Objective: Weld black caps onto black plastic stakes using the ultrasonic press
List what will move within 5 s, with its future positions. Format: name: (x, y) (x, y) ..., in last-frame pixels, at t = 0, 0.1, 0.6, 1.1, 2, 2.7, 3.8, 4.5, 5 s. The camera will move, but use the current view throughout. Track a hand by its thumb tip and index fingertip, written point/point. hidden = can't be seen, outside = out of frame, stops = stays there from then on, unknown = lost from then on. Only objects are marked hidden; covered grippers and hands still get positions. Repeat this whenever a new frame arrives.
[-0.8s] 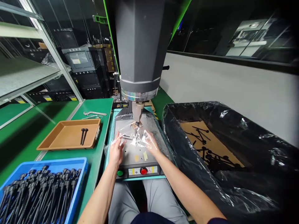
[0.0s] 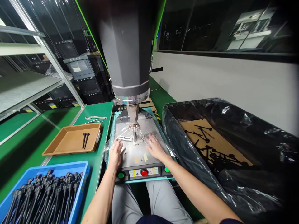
black plastic stake: hidden hidden hidden hidden hidden hidden (136, 127) (136, 177) (135, 173)
left hand: (118, 142)/(120, 141) (119, 142)/(121, 141) (121, 154)/(124, 152) (118, 178)/(112, 173) (116, 173)/(115, 172) (120, 143)/(119, 143) (120, 141)/(120, 141) (118, 142)/(119, 143) (136, 186)/(134, 178)
right hand: (147, 146)/(145, 139) (148, 150)/(145, 143) (149, 172)/(144, 164) (170, 171)/(174, 169) (165, 175)/(166, 174) unknown

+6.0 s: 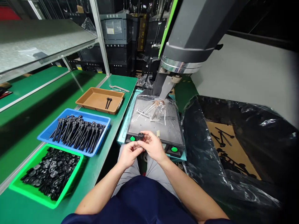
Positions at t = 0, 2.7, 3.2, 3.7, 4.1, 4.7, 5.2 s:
black plastic stake: hidden hidden hidden (198, 176) (151, 156) (153, 160) (153, 154)
small black cap: hidden hidden (80, 152) (143, 146) (143, 151) (147, 154) (152, 149)
left hand: (144, 148)/(143, 146) (73, 167)/(74, 165) (83, 154)/(81, 150) (144, 150)/(145, 143) (145, 156)/(146, 148) (148, 158)/(149, 151) (151, 150)/(152, 145)

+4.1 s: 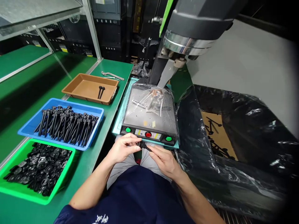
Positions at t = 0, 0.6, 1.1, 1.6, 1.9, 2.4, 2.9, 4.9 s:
clear plastic film: (151, 105) (151, 105) (151, 105) (151, 105) (151, 105) (155, 98) (150, 99) (144, 96)
black plastic stake: (148, 148) (149, 151) (150, 146) (155, 138) (156, 123) (170, 109) (167, 98) hidden
small black cap: (140, 144) (143, 146) (148, 141) (149, 125) (155, 112) hidden hidden hidden
left hand: (141, 149)/(143, 141) (145, 150)/(145, 143) (148, 142)/(149, 137) (146, 120)/(144, 119) (142, 108)/(140, 109) (140, 99)/(139, 99) (140, 97)/(138, 101) unknown
right hand: (151, 153)/(144, 146) (153, 155)/(146, 149) (151, 147)/(146, 149) (153, 122)/(149, 124) (159, 109)/(155, 108) (168, 95)/(167, 94) (165, 97)/(163, 94) (166, 90)/(164, 87)

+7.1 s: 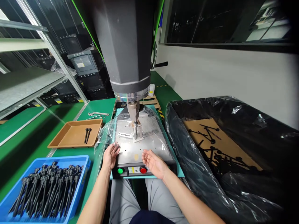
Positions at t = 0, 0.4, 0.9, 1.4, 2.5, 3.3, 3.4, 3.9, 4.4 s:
black plastic stake: hidden hidden hidden hidden hidden (138, 126) (138, 125) (134, 160) (138, 164)
small black cap: hidden hidden hidden hidden hidden (136, 123) (136, 122) (136, 137) (138, 161)
left hand: (112, 144)/(115, 143) (110, 167)/(107, 164) (118, 171)/(113, 164) (119, 170)/(114, 164) (122, 138)/(125, 138) (126, 132)/(126, 132) (126, 132)/(126, 131) (126, 132)/(126, 132) (136, 174)/(134, 166)
right hand: (148, 149)/(145, 151) (164, 173)/(165, 173) (169, 169)/(174, 169) (169, 169)/(176, 169) (147, 169)/(148, 165) (136, 126)/(137, 121) (134, 124)/(136, 121) (137, 144)/(136, 144) (137, 168)/(136, 160)

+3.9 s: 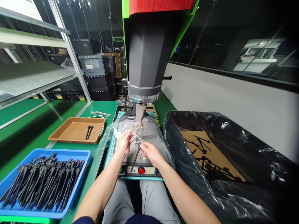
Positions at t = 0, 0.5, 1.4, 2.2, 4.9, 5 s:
clear plastic film: (133, 131) (137, 137) stops
black plastic stake: (136, 157) (142, 159) (134, 170) (107, 180) hidden hidden
small black cap: (140, 137) (142, 156) (133, 168) (103, 178) hidden hidden
left hand: (131, 131)/(131, 131) (139, 168)/(137, 162) (137, 178)/(135, 177) (103, 194)/(106, 191) (128, 176)/(128, 168) (132, 178)/(133, 170)
right hand: (140, 143)/(139, 144) (141, 162)/(140, 156) (133, 174)/(131, 164) (112, 188)/(113, 167) unknown

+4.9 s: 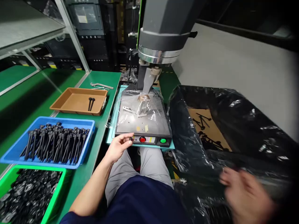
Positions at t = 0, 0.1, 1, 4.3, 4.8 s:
clear plastic film: (142, 111) (142, 111) (142, 111) (136, 103) (137, 99)
small black cap: (131, 138) (135, 140) (137, 146) hidden hidden
black plastic stake: hidden hidden (141, 149) hidden (149, 115)
left hand: (132, 142)/(132, 136) (136, 144)/(137, 137) (138, 151)/(138, 143) (137, 115)/(133, 107) (139, 102)/(139, 102)

